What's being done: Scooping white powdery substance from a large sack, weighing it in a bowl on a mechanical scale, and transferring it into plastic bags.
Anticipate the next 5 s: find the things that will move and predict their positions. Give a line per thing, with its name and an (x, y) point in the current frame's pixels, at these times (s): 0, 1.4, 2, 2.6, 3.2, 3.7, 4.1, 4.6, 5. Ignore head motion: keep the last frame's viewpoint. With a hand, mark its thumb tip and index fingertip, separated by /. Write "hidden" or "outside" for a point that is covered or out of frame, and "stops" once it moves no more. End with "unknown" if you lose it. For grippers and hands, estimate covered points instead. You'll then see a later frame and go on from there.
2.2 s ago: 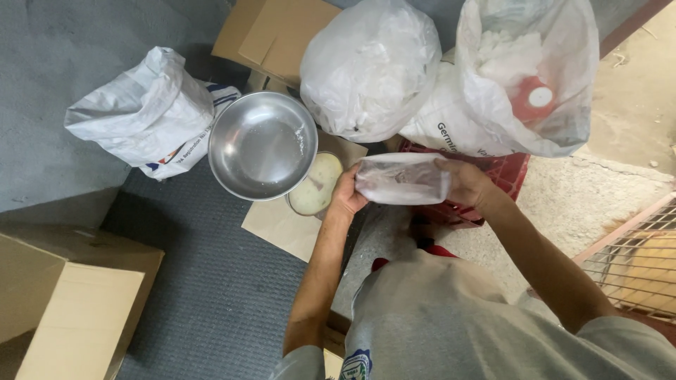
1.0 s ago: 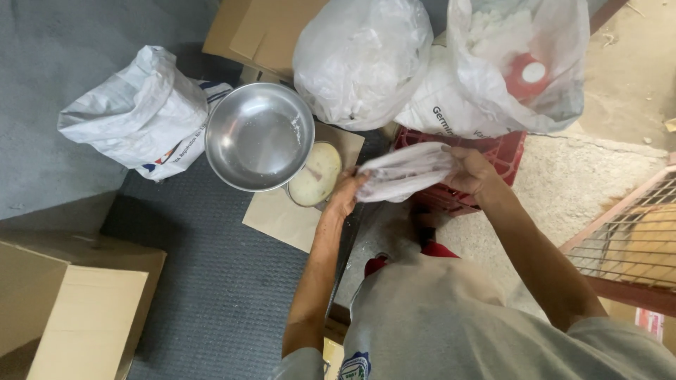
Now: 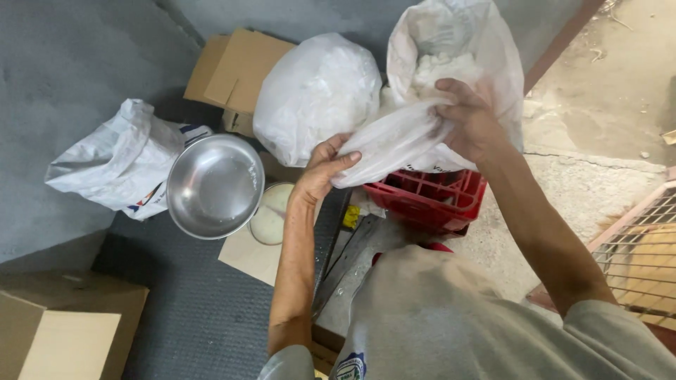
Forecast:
small clear plastic bag: (393, 141) (341, 77) (356, 68) (365, 61) (358, 65) (345, 58) (379, 14) (453, 33) (406, 56)
red plastic scoop: hidden (453, 113) (440, 86) (424, 107) (406, 88) (437, 78) (444, 67) (450, 79) (450, 53)
left hand: (356, 156)/(357, 130) (327, 71)/(325, 65) (380, 96)/(363, 78) (377, 98)/(375, 75) (375, 103)/(368, 79) (344, 34)/(344, 26) outside (456, 35)/(450, 38) (371, 42)/(387, 41)
right hand: (438, 104)/(435, 86) (466, 125)/(468, 103) (447, 109)/(463, 76) (422, 132)/(445, 97) (404, 104)/(428, 74) (439, 105)/(472, 72) (448, 99)/(488, 57) (443, 101)/(478, 65) (455, 77)/(461, 32)

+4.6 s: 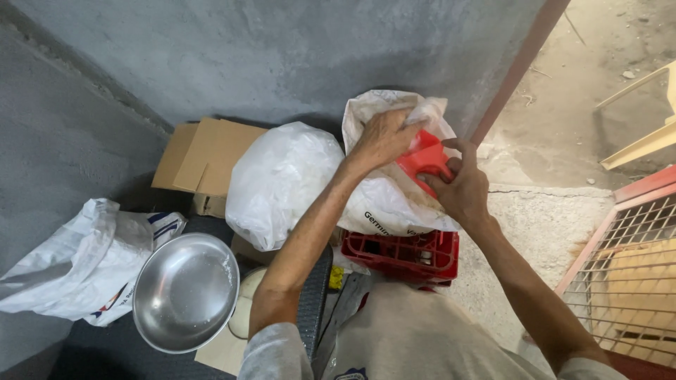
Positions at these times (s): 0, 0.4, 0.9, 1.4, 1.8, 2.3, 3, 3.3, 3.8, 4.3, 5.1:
small clear plastic bag: (420, 118) (381, 136) (346, 156) (354, 158) (353, 157) (361, 161) (356, 158) (357, 146) (277, 156) (211, 231) (210, 237)
red plastic scoop: (425, 157) (420, 139) (362, 160) (366, 158) (374, 159) (427, 141) (427, 180) stops
left hand: (424, 121)/(419, 120) (346, 129)/(360, 124) (307, 154)/(325, 147) (317, 152)/(334, 144) (316, 154)/(334, 147) (315, 156)/(332, 149) (336, 163)/(327, 155) (331, 166)/(331, 163) (221, 181)/(230, 175) (164, 237)/(171, 235) (179, 261)/(180, 249)
right hand: (421, 176)/(448, 144) (428, 158)/(428, 120) (374, 149)/(354, 146) (380, 144)/(359, 141) (385, 146)/(367, 142) (450, 154)/(451, 126) (381, 148)/(390, 129) (375, 112)/(381, 109) (257, 114)/(250, 113) (230, 221)/(228, 220) (195, 220)/(198, 225)

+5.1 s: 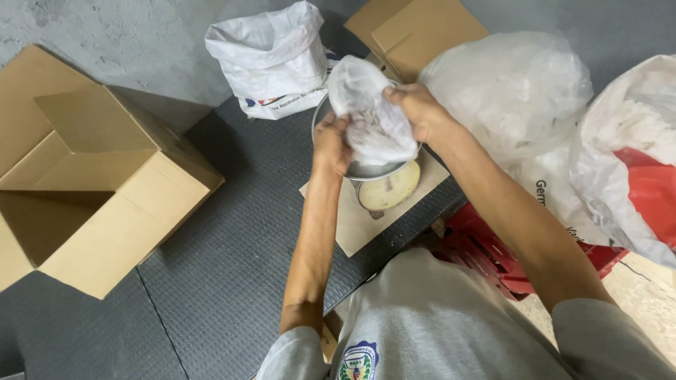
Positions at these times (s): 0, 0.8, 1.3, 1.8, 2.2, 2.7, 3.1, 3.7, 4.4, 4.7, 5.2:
small clear plastic bag: (370, 114) (369, 130) (371, 128) (373, 134) stops
red plastic scoop: (650, 190) (650, 190) (650, 190) (650, 190) (610, 191) (669, 201) outside (638, 209) (581, 202) (628, 198) (593, 178)
large white sack of powder: (632, 158) (632, 158) (632, 158) (632, 158) (632, 158) (645, 167) outside outside outside outside outside
left hand: (345, 115)/(349, 106) (318, 143)/(316, 115) (345, 119)/(343, 110) (432, 120)/(437, 87) (559, 171)/(520, 152) (560, 183)/(538, 163) (574, 215)/(570, 193) (571, 207)/(560, 185) (568, 204)/(556, 179) (580, 197)/(563, 167) (581, 188)/(567, 160)
right hand: (386, 88)/(378, 96) (417, 89)/(412, 84) (387, 168)/(384, 156) (497, 175)/(512, 142) (601, 220)/(629, 207) outside outside (655, 236)/(672, 234) (576, 215)/(582, 203) (621, 229)/(644, 220) (590, 196)/(603, 184)

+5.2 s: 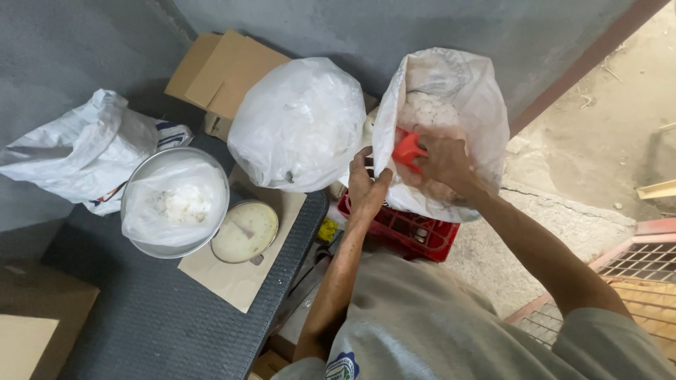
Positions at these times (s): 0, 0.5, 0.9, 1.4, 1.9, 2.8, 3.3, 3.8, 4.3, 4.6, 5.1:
small clear plastic bag: (175, 203) (175, 203) (175, 203) (175, 203) (175, 203) (175, 203) (188, 209) (191, 213) (207, 214) (207, 214) (199, 214)
red plastic scoop: (409, 151) (411, 156) (438, 149) (426, 137) (445, 131) (368, 152) (222, 220) (193, 239) (190, 214) (163, 220) (119, 243)
large white sack of powder: (441, 133) (443, 134) (447, 124) (448, 125) (445, 112) (388, 167) stops
left hand: (388, 170)/(372, 149) (394, 167)/(370, 148) (397, 143)/(378, 113) (379, 134)/(380, 109) (381, 145)/(368, 108) (196, 228)/(171, 210) (175, 221)/(142, 227) (156, 226)/(151, 219) (177, 221)/(169, 211) (169, 224)/(166, 206) (159, 226)/(152, 198)
right hand: (416, 166)/(422, 151) (412, 164)/(420, 153) (451, 169)/(463, 164) (442, 157)/(455, 153) (465, 145)/(482, 143) (405, 161)/(415, 151) (275, 211)/(279, 198) (243, 230)/(249, 213) (230, 202)/(234, 187) (211, 200)/(209, 193) (176, 205)/(181, 215)

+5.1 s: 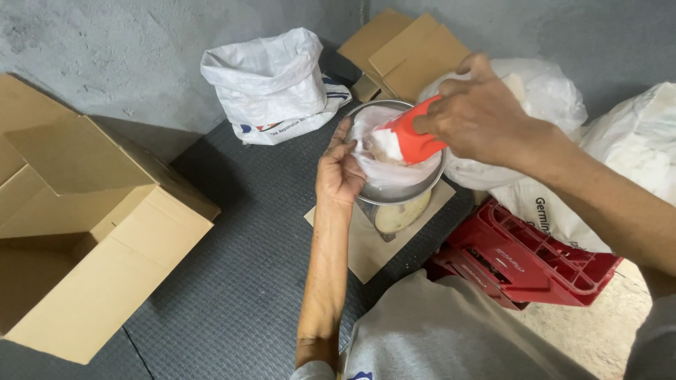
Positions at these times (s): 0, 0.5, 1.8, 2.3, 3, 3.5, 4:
small clear plastic bag: (393, 150) (389, 150) (381, 149) (388, 128) (386, 144) (379, 140) (387, 125)
red plastic scoop: (416, 131) (420, 133) (407, 137) (424, 127) (415, 141) (432, 128) (460, 132)
left hand: (353, 146)/(350, 119) (347, 150)/(346, 122) (362, 154)/(355, 136) (369, 114)/(360, 92) (357, 120)/(363, 117) (352, 134)/(330, 113) (360, 131)/(342, 132)
right hand: (442, 121)/(436, 134) (439, 128)/(435, 135) (439, 127)/(419, 143) (460, 122)/(448, 132) (440, 132)/(423, 143) (476, 131)/(460, 132) (494, 156)/(500, 143)

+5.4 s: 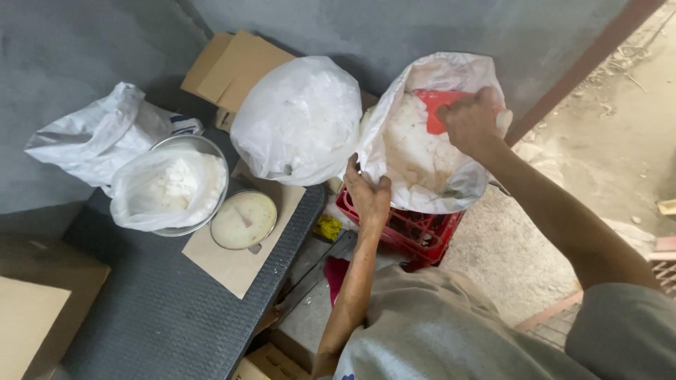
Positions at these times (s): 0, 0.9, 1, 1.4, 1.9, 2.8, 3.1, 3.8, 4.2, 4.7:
red plastic scoop: (444, 109) (423, 160) (421, 173) (413, 168) (435, 149) (451, 187) (440, 177) (436, 136) (428, 116) (412, 138)
left hand: (385, 179)/(352, 156) (388, 175)/(361, 158) (390, 175)/(364, 157) (383, 177)/(364, 154) (387, 181)/(369, 154) (393, 191)/(373, 158) (391, 188)/(371, 155) (387, 190)/(367, 157) (390, 187)/(371, 156) (389, 185)/(371, 153)
right hand: (454, 119)/(449, 119) (440, 164)/(438, 166) (431, 189)/(432, 178) (425, 180)/(421, 170) (445, 166)/(455, 154) (471, 194)/(468, 188) (456, 190)/(458, 177) (443, 155)/(449, 144) (443, 129)/(436, 125) (424, 149)/(426, 138)

